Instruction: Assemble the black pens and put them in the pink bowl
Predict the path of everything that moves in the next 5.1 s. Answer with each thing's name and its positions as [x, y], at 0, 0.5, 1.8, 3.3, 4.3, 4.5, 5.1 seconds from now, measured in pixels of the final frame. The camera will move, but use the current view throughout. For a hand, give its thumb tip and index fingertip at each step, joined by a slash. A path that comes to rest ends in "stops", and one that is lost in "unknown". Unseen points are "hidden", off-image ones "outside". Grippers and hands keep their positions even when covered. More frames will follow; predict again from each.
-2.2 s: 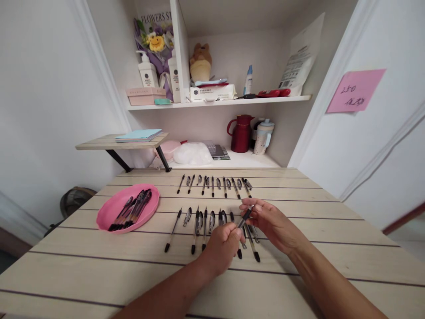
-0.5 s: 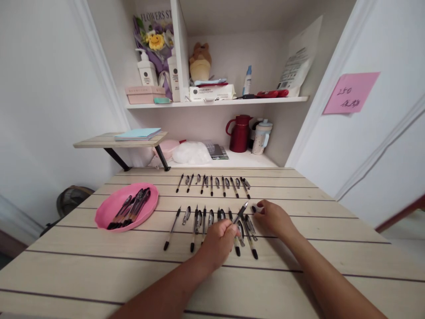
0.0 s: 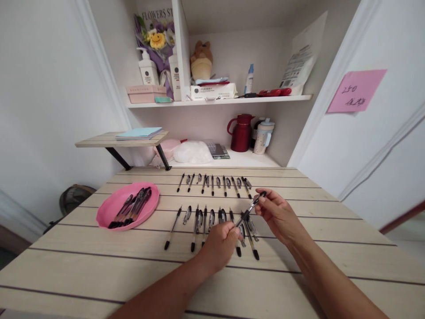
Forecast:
black pen: [242, 220] [240, 222] [138, 198] hidden hidden hidden hidden
black pen: [247, 188] [247, 188] [247, 188] [209, 199] [230, 210] stops
clear and black pen cap: [260, 197] [251, 209] [143, 192] hidden hidden hidden hidden
left hand: [237, 230]/[241, 242] [237, 230]/[241, 239] [145, 199]/[139, 200] [212, 201]/[216, 207] [226, 218]/[233, 222] stops
right hand: [259, 198]/[258, 192] [248, 211]/[247, 207] [264, 195]/[262, 196] [249, 184]/[253, 181] [245, 189]/[244, 184] [244, 191]/[242, 186] [242, 194]/[244, 201]

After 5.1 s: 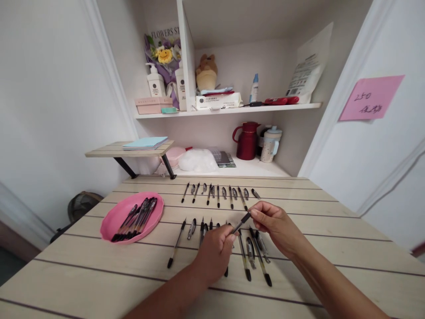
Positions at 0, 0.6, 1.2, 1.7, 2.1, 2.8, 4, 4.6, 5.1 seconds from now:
right hand: [251, 210]/[253, 217] [248, 215]/[241, 213] [245, 220]/[241, 219] [242, 222]/[243, 221] [245, 219]/[243, 219] [259, 208]/[251, 206] [252, 216]/[253, 217] [252, 216]/[251, 214] [249, 218]/[250, 216]

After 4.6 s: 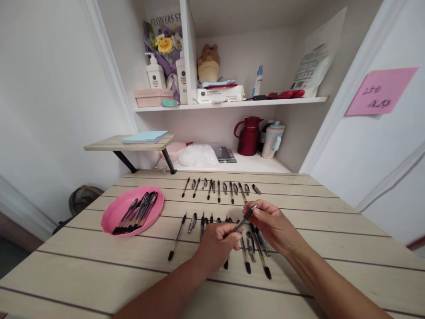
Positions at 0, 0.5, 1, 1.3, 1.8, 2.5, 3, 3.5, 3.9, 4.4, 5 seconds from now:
black pen: [240, 225] [239, 224] [234, 217] [231, 211] [236, 215] [235, 221] [225, 208] [136, 204] hidden hidden hidden
black pen: [262, 254] [262, 254] [262, 254] [262, 254] [262, 254] [262, 254] [262, 254] [262, 254] [262, 254] [259, 243] [232, 230]
clear and black pen cap: [256, 189] [256, 189] [256, 189] [255, 187] [254, 192] [243, 208] [230, 202] [140, 197] hidden hidden hidden
left hand: [239, 236]/[244, 239] [237, 236]/[242, 240] [232, 225]/[236, 234] [228, 221]/[233, 230] [232, 225]/[236, 235] [232, 227]/[234, 241] [220, 217]/[223, 216] [135, 208]/[135, 212] [174, 209]/[176, 205] [256, 249]/[256, 261] [237, 232]/[239, 240]
right hand: [253, 210]/[252, 209] [251, 212]/[251, 210] [259, 183]/[262, 186] [254, 190]/[257, 190] [258, 192]/[253, 189] [242, 208]/[240, 209] [252, 201]/[245, 197] [270, 218]/[268, 222] [267, 235]/[269, 236] [266, 261]/[270, 264] [273, 253]/[269, 245]

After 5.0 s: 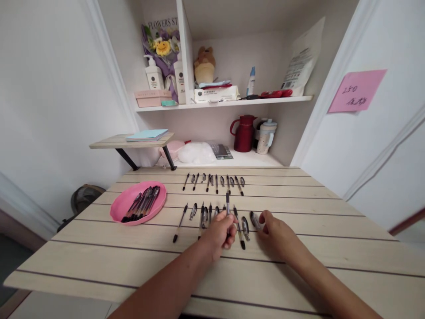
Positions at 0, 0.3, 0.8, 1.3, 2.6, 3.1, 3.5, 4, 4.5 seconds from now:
black pen: [228, 213] [242, 216] [243, 217] [245, 217] [243, 218] [244, 217] [244, 217] [235, 211] [241, 216]
clear and black pen cap: [254, 221] [254, 221] [254, 221] [254, 221] [254, 221] [254, 221] [254, 221] [254, 221] [264, 191]
left hand: [233, 215]/[235, 222] [241, 222]/[243, 237] [241, 223]/[243, 239] [243, 224]/[245, 240] [243, 226]/[245, 240] [243, 226]/[244, 239] [242, 225]/[242, 238] [235, 219]/[237, 231] [238, 224]/[240, 237]
right hand: [264, 234]/[261, 227] [262, 198]/[260, 197] [253, 196]/[253, 197] [255, 200]/[251, 200] [252, 203]/[254, 207] [251, 205]/[247, 203] [252, 206]/[251, 204] [251, 207]/[252, 205] [266, 191]/[265, 188]

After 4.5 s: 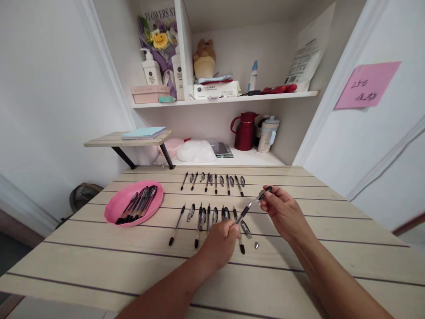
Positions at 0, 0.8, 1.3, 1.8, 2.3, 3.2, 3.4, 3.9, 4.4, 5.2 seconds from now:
black pen: [240, 218] [240, 219] [232, 210] [141, 191] [142, 197] hidden hidden hidden hidden hidden
black pen: [239, 232] [239, 232] [239, 232] [239, 232] [239, 232] [229, 205] [232, 206] [232, 212] [235, 212] [236, 212]
clear and black pen cap: [264, 192] [251, 206] [241, 199] [148, 180] [148, 192] hidden hidden hidden hidden hidden
small silver pen tip: [256, 245] [256, 245] [256, 245] [254, 241] [252, 238] [266, 218] [262, 198] [250, 193] [248, 198] [250, 198]
left hand: [237, 227]/[238, 240] [237, 226]/[234, 238] [229, 218]/[232, 222] [141, 197]/[141, 198] [150, 199]/[147, 200] [232, 223]/[229, 207] [228, 218]/[233, 214] [227, 222]/[231, 226] stops
right hand: [267, 192]/[266, 189] [249, 206]/[246, 204] [252, 204]/[250, 207] [253, 243]/[257, 249] [255, 240]/[262, 247] [264, 216]/[264, 217] [258, 197]/[262, 194] [254, 192]/[250, 190] [247, 198]/[245, 198] [251, 197]/[247, 196]

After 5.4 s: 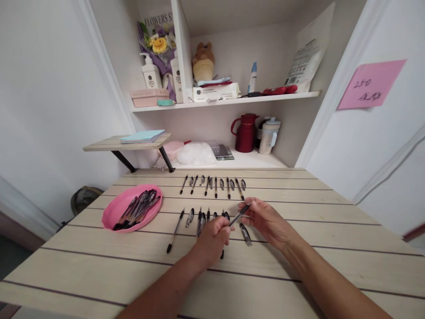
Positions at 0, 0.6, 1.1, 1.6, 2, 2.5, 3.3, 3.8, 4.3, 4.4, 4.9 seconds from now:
black pen: [236, 218] [236, 219] [235, 219] [227, 216] [235, 219] [234, 219] [228, 217] [140, 198] hidden hidden hidden
clear and black pen cap: [246, 234] [246, 234] [246, 234] [244, 222] [257, 198] [245, 208] [242, 209] [146, 190] hidden hidden hidden
small silver pen tip: [250, 204] [251, 205] [249, 206] [241, 199] [249, 206] hidden hidden hidden hidden hidden hidden
left hand: [228, 230]/[231, 234] [229, 230]/[231, 236] [229, 231]/[230, 237] [223, 226]/[227, 229] [227, 231]/[229, 236] [229, 229]/[230, 236] [221, 225]/[226, 228] [137, 208]/[138, 210] [204, 221]/[209, 218] [220, 226]/[226, 224] [219, 215]/[221, 210]
right hand: [250, 202]/[246, 204] [250, 202]/[247, 206] [248, 205]/[247, 205] [246, 228]/[244, 224] [260, 196]/[262, 195] [245, 207]/[243, 204] [253, 200]/[247, 198] [252, 204]/[247, 206] [243, 210]/[246, 214] [243, 205]/[248, 212] [236, 194]/[239, 202]

